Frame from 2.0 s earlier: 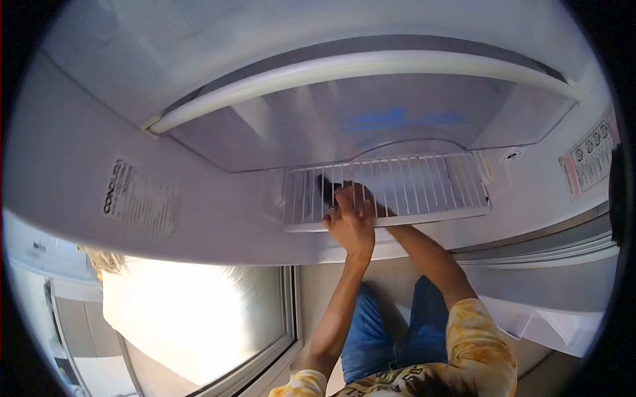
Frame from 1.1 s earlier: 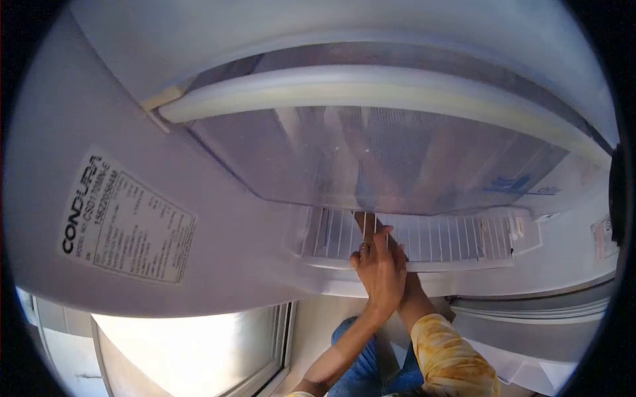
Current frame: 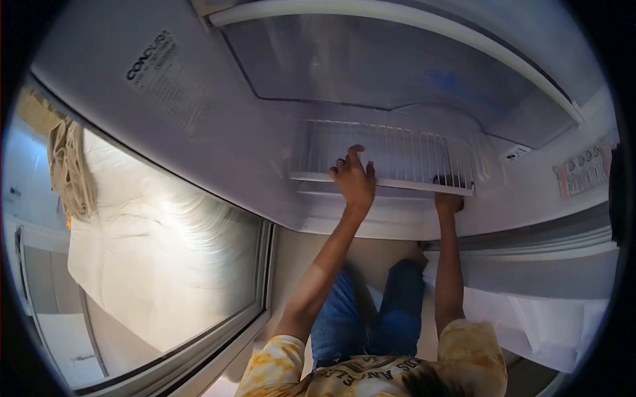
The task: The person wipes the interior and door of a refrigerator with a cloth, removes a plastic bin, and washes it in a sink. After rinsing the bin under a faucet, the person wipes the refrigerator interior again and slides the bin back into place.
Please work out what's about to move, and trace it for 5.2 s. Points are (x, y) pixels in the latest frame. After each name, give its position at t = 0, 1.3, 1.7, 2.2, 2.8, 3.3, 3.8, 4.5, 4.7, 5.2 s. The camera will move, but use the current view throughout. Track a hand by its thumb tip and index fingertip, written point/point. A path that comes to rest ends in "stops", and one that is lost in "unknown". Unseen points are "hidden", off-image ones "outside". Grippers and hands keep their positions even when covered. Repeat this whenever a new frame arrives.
dark cleaning cloth: (449, 187) (451, 195) (448, 198) (400, 218) (398, 219) (415, 223) (402, 256) (413, 269) (422, 248) (414, 283)
clear plastic bin: hidden hidden hidden hidden hidden (375, 189) (375, 189) (372, 202) (377, 201) (381, 213)
left hand: (368, 164)/(361, 148) (368, 165)/(359, 144) (365, 167)/(357, 150) (366, 171)/(360, 152) (364, 168)/(362, 156) (368, 179)/(365, 165) (367, 210)/(365, 206) (356, 222)/(358, 221) (341, 222)/(343, 221) (356, 224)/(359, 220)
right hand: (434, 183)/(439, 175) (433, 193)/(442, 187) (443, 205)/(449, 195) (406, 206)/(404, 208) (402, 202)/(405, 205) (424, 213)/(423, 208) (408, 251)/(412, 240) (414, 271)/(420, 260) (424, 252)/(427, 242) (410, 293)/(416, 277)

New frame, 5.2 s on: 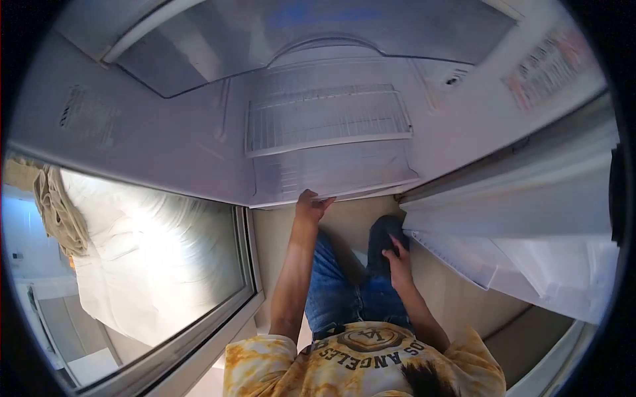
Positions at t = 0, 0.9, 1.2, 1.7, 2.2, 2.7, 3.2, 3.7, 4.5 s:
dark cleaning cloth: (388, 240) (376, 205) (385, 168) (374, 144) (360, 144) (328, 148) (306, 160) (314, 173) (314, 260)
clear plastic bin: (333, 175) (316, 277) (316, 289) (315, 292) (315, 292) (320, 268) stops
left hand: (314, 191)/(318, 187) (300, 306)/(303, 298) (297, 317)/(293, 313) (288, 317)/(281, 319) (289, 316)/(283, 319) (298, 295)/(286, 295) (294, 292)/(280, 298) (303, 224)/(306, 214) (312, 250)/(308, 241)
right hand: (385, 252)/(388, 234) (378, 196)/(379, 184) (364, 162)/(387, 154) (370, 129)/(375, 124) (359, 150)/(360, 140) (324, 150)/(324, 140) (316, 167)/(306, 155) (321, 181)/(321, 168) (313, 277)/(312, 273)

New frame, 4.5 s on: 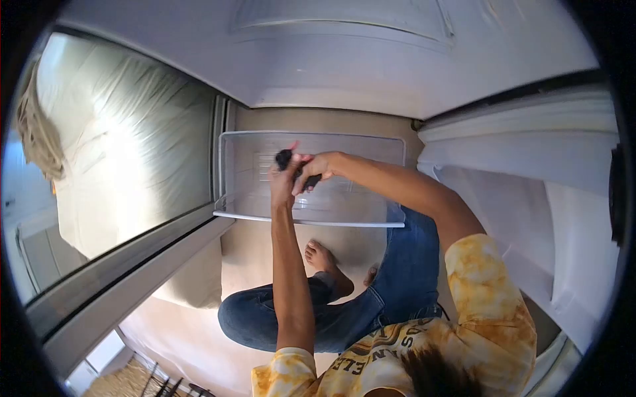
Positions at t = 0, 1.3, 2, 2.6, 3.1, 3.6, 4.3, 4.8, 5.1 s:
dark cleaning cloth: (298, 170) (376, 54) (370, 63) (294, 57) (270, 54) (296, 49) (315, 185) (311, 178) (301, 182)
left hand: (298, 154)/(295, 143) (301, 29)/(320, 34) (264, 108)/(259, 108) (260, 109)/(263, 115) (257, 121)/(261, 127) (257, 118)/(252, 112) (297, 165)/(306, 160) (309, 160)/(309, 157) (293, 159)/(303, 169)
right hand: (294, 194)/(294, 189) (444, 63)/(441, 58) (352, 47)/(382, 36) (273, 39)/(288, 30) (272, 68)/(264, 58) (296, 55)/(288, 43) (325, 201)/(315, 166) (312, 201)/(309, 193) (311, 200)/(315, 193)

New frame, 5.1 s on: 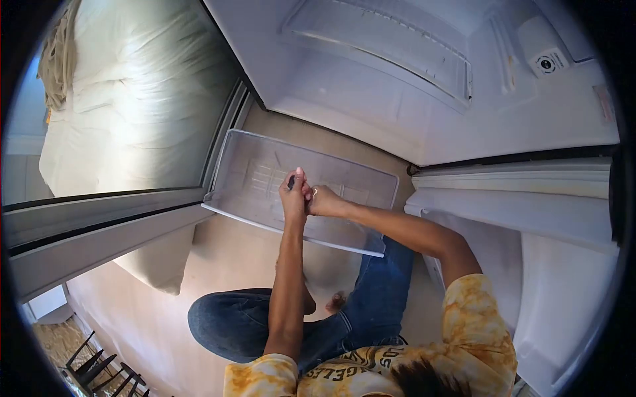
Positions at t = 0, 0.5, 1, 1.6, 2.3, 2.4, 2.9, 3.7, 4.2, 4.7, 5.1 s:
dark cleaning cloth: (298, 191) (320, 171) (421, 125) (403, 106) (392, 110) (393, 110) (325, 70) (309, 109) (370, 89) (301, 97) (302, 109)
left hand: (299, 167)/(306, 178) (315, 159)/(308, 153) (399, 112)/(391, 105) (250, 142)/(222, 132) (245, 149)/(221, 142) (244, 151)/(220, 143) (245, 148)/(219, 140) (248, 152)/(224, 140) (248, 151)/(224, 139) (248, 155)/(224, 140) (243, 160)/(223, 145)
right hand: (302, 211)/(306, 206) (334, 168)/(329, 150) (446, 119)/(454, 117) (380, 88)/(395, 82) (377, 111)/(386, 97) (373, 112)/(387, 97) (297, 55)/(316, 50) (290, 119)/(294, 96) (360, 67)/(388, 70) (273, 99)/(283, 83) (276, 111)/(277, 101)

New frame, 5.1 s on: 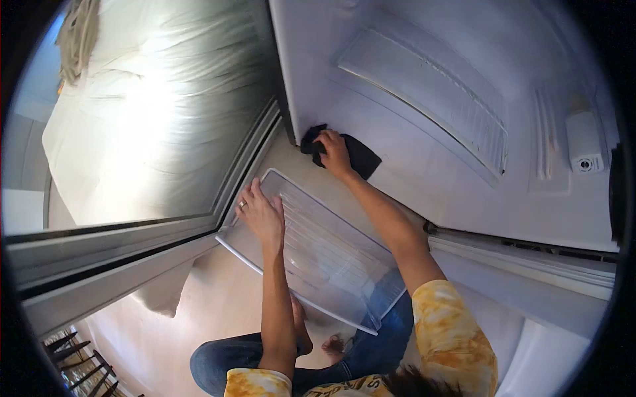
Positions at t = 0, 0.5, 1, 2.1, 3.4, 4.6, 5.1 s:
dark cleaning cloth: (343, 153) (341, 190) (293, 141) (323, 278) (373, 263) (485, 159) (412, 95)
white wire shelf: (429, 91) (429, 91) (429, 91) (429, 91) (429, 91) (463, 93) (471, 94)
left hand: (274, 200)/(256, 181) (243, 225)/(229, 213) (248, 221)/(233, 211) (330, 262)/(326, 254) (365, 242)/(357, 233) (479, 100)/(496, 103) (486, 106)/(500, 107)
right hand: (315, 149)/(318, 138) (323, 198)/(333, 172) (281, 141)/(289, 123) (330, 275)/(308, 272) (387, 274)/(389, 246) (483, 140)/(499, 149) (384, 64)/(401, 55)

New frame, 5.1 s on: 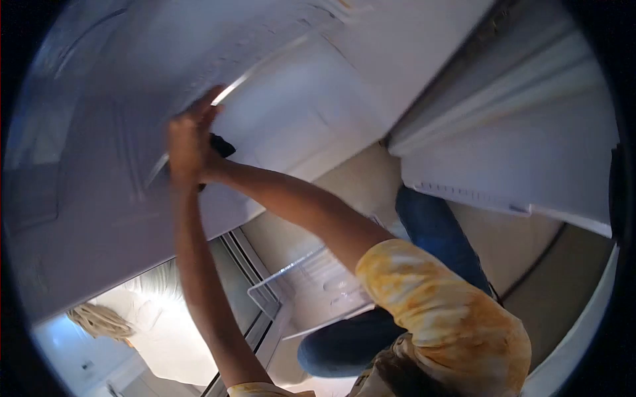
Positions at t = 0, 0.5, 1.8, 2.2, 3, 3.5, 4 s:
dark cleaning cloth: (217, 151) (222, 85) (332, 88) (353, 126) (211, 161) (330, 138) (304, 56)
white wire shelf: (238, 69) (215, 93) (218, 107) (229, 111) (228, 114) (229, 114) (212, 111)
left hand: (217, 108)/(220, 87) (213, 112)/(212, 99) (235, 127)/(235, 111) (254, 135)/(250, 115) (216, 175)/(188, 166) (244, 150)/(235, 135) (218, 134)/(207, 126)
right hand: (182, 180)/(178, 158) (199, 106)/(202, 86) (332, 104)/(327, 85) (354, 120)/(347, 103) (212, 152)/(197, 156) (332, 147)/(326, 134) (286, 58)/(293, 47)

